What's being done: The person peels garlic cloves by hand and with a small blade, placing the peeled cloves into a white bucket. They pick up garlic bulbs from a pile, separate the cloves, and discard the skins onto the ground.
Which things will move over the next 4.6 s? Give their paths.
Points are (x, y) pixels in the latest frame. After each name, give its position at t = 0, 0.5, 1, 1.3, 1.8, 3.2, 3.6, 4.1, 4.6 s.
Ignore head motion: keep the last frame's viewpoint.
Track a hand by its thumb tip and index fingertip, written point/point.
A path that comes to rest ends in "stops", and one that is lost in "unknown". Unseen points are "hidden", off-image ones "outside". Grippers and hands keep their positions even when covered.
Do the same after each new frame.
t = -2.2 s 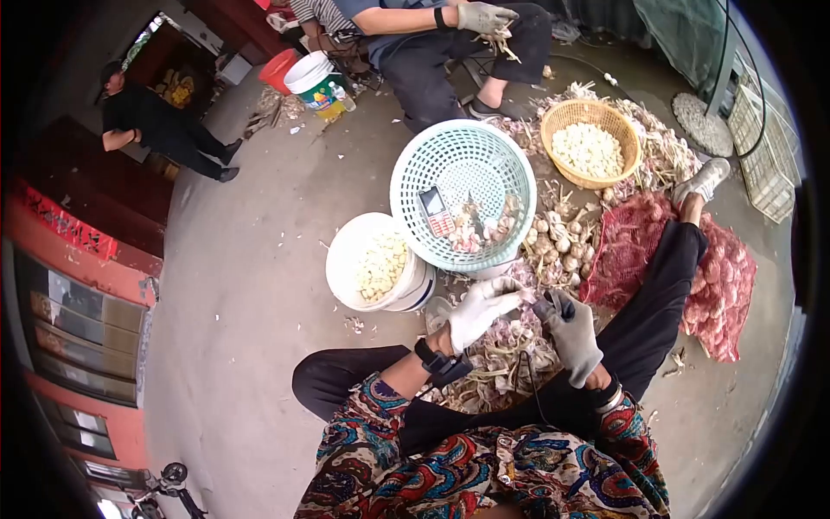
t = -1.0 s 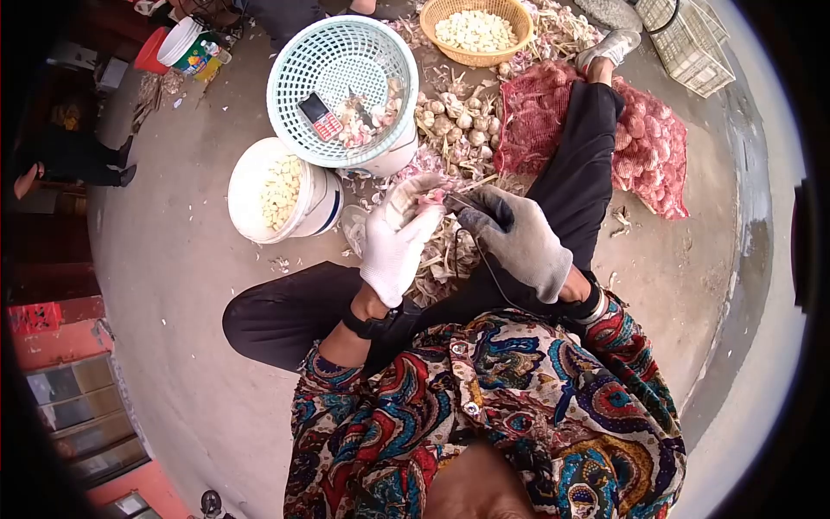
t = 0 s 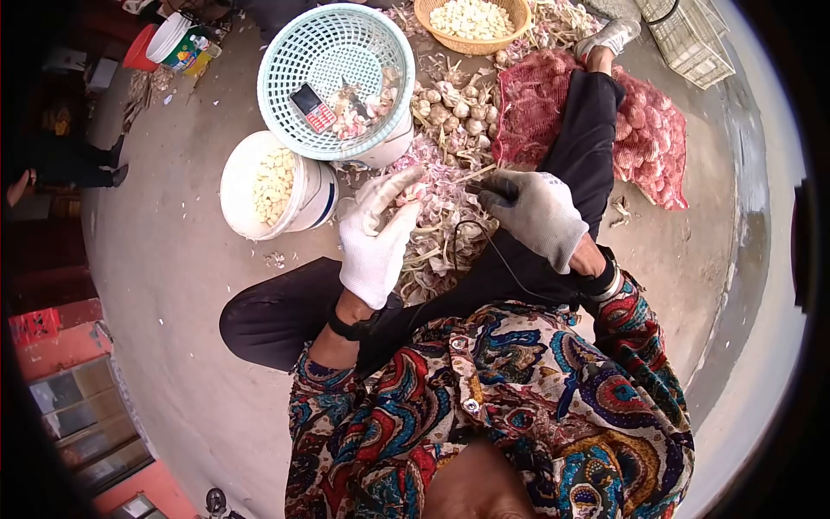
small metal peeling blade: (482, 188) (460, 205) (451, 199) (451, 198) (460, 197) (476, 185) (491, 166) (506, 156) (467, 193)
garlic clove: (412, 193) (437, 205) (419, 186) (424, 190) (431, 191) (453, 187) (453, 194) (443, 190) (442, 193)
left hand: (415, 209)/(411, 170) (421, 214)/(440, 188) (417, 201)/(421, 170) (421, 198)/(425, 173) (430, 203)/(426, 174) (447, 193)/(451, 177) (432, 196)/(450, 176) (427, 184)/(445, 173) (420, 189)/(430, 186)
right hand: (486, 200)/(485, 187) (478, 216)/(473, 202) (463, 213)/(465, 203) (452, 208)/(457, 209) (457, 210)/(462, 210) (462, 197)/(466, 195) (476, 178)/(474, 184) (491, 166)/(484, 168) (466, 199)/(471, 186)

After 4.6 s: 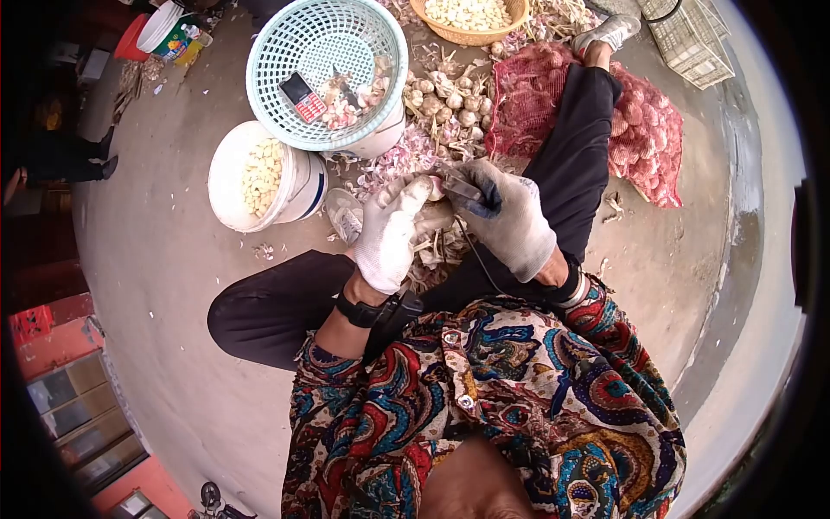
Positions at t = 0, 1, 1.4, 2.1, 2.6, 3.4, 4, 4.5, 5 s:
small metal peeling blade: (460, 188) (466, 153) (472, 154) (459, 184) (451, 198) (455, 206) (466, 186) (472, 180) (473, 179)
garlic clove: hidden hidden (441, 168) (427, 185) (432, 194) (442, 202) (442, 184) stops
left hand: (411, 183)/(421, 179) (310, 181)/(305, 153) (435, 185)/(439, 163) (430, 186)/(432, 177) (425, 205)/(428, 182) (432, 208)/(436, 194) (429, 191)/(435, 177) (433, 188)/(439, 184) (435, 192)/(444, 182)
right hand: (459, 194)/(464, 181) (448, 169)/(453, 175) (456, 163)/(457, 177) (466, 194)/(465, 188) (467, 210)/(472, 201) (470, 212)/(474, 212) (447, 200)/(456, 193) (452, 187)/(477, 204) (453, 189)/(476, 204)

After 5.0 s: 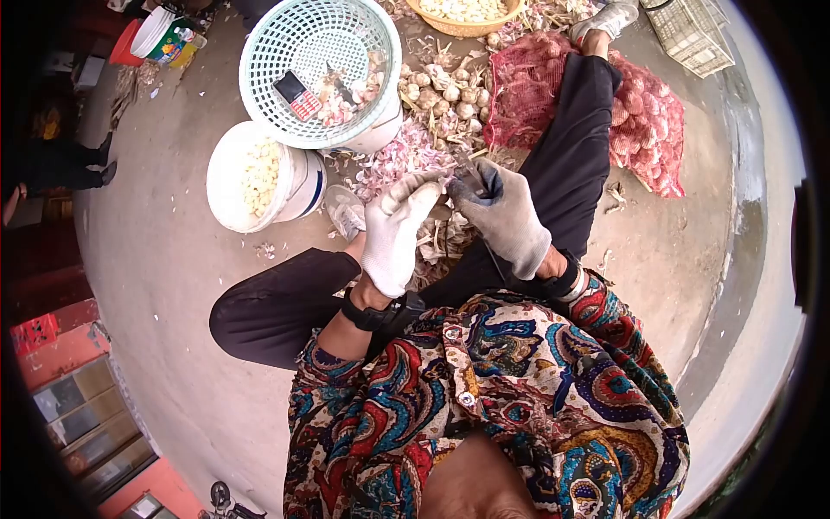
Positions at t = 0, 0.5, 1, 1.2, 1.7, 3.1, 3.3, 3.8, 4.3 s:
small metal peeling blade: (469, 174) (494, 142) (466, 169) (464, 173) (456, 155) (460, 204) (460, 204) (467, 201) (461, 208)
garlic clove: (442, 183) (390, 177) hidden hidden hidden hidden hidden hidden hidden
garlic clove: hidden hidden hidden hidden (333, 82) (426, 189) (432, 194) (436, 200) (437, 205)
left hand: (430, 188)/(440, 177) (378, 186)/(394, 170) (320, 110)/(322, 103) (354, 96)/(346, 96) (351, 85)/(353, 81) (416, 192)/(425, 179) (421, 195)/(433, 185) (423, 199)/(440, 190) (424, 204)/(440, 193)
right hand: (449, 184)/(473, 199) (464, 160)/(471, 172) (450, 180)/(456, 189) (446, 183)/(454, 182) (456, 166)/(462, 146) (473, 215)/(466, 196) (472, 217)/(466, 197) (477, 213)/(473, 198) (468, 228)/(470, 217)

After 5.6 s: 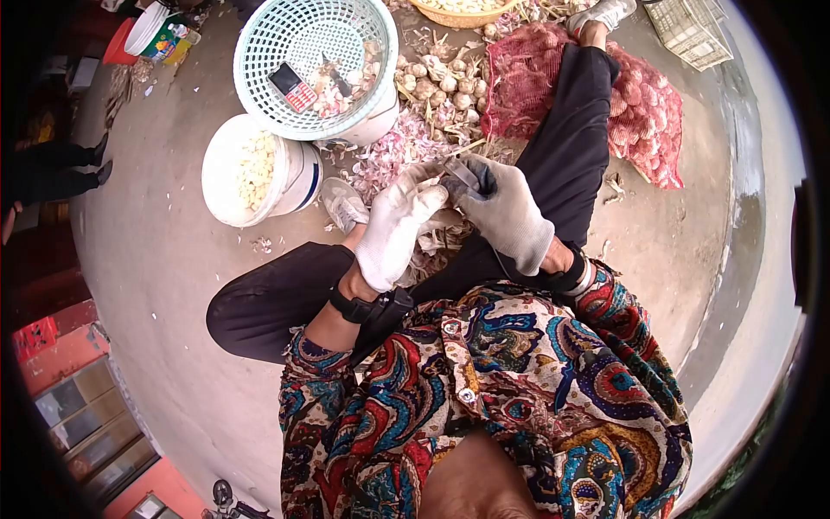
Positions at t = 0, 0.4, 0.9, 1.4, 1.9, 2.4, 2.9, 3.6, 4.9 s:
small metal peeling blade: (462, 174) (502, 107) (450, 156) (449, 156) (454, 125) (446, 181) (442, 190) (455, 196) (465, 183)
garlic clove: (434, 184) (405, 191) hidden hidden hidden hidden hidden hidden hidden
garlic clove: hidden hidden hidden hidden (419, 121) (434, 163) (421, 169) (429, 187) (433, 189)
left hand: (440, 192)/(443, 165) (406, 192)/(412, 157) (315, 120)/(315, 112) (360, 82)/(351, 76) (404, 119)/(416, 119) (416, 171)/(431, 157) (413, 180)/(421, 168) (423, 186)/(429, 180) (422, 188)/(433, 178)
right hand: (454, 189)/(455, 186) (482, 117)/(478, 125) (434, 168)/(443, 169) (438, 163)/(452, 165) (435, 136)/(445, 141) (455, 157)/(447, 188) (431, 177)/(442, 192) (473, 204)/(461, 182) (473, 194)/(471, 178)

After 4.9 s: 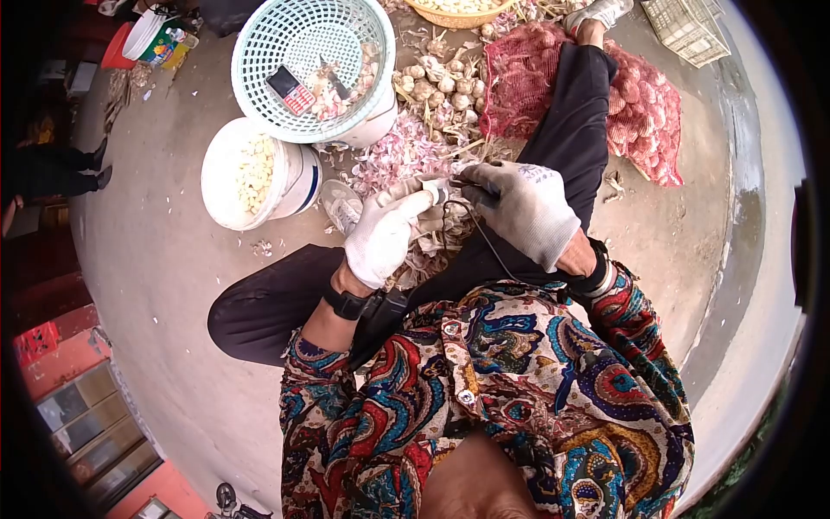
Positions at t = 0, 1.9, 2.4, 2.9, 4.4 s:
small metal peeling blade: (464, 184) (472, 145) (441, 175) (449, 169) (442, 187)
garlic clove: hidden hidden (412, 165) (423, 169) (427, 185)
left hand: (421, 189)/(432, 179) (283, 172)/(291, 148) (381, 168)/(403, 164) (442, 218)/(436, 215) (417, 189)/(427, 178)
right hand: (472, 195)/(470, 178) (453, 157)/(451, 153) (443, 183)/(435, 155) (436, 185)/(445, 173) (451, 194)/(444, 190)

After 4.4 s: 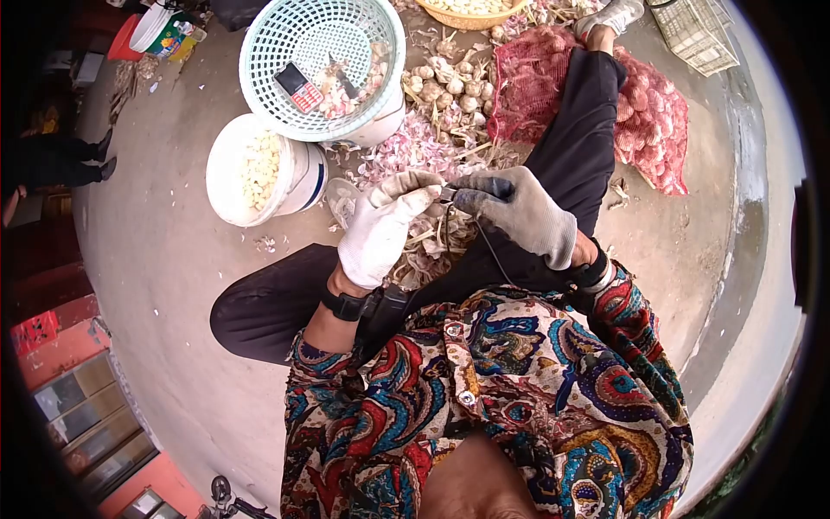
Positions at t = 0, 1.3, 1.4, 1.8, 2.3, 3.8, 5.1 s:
small metal peeling blade: (450, 192) (450, 199) (448, 196) (466, 162) (471, 159) (477, 157) (478, 145)
garlic clove: (434, 189) (436, 187) (431, 186) (425, 167) (438, 166) hidden hidden
left hand: (425, 193)/(435, 183) (426, 196)/(439, 174) (426, 194)/(438, 175) (421, 180)/(430, 160) (428, 172)/(440, 154) (313, 119)/(320, 110) (347, 91)/(352, 87)
right hand: (459, 199)/(451, 195) (460, 196)/(456, 200) (457, 193)/(454, 202) (448, 180)/(450, 180) (450, 169)/(452, 178) (459, 166)/(472, 178) (470, 158)/(468, 162)

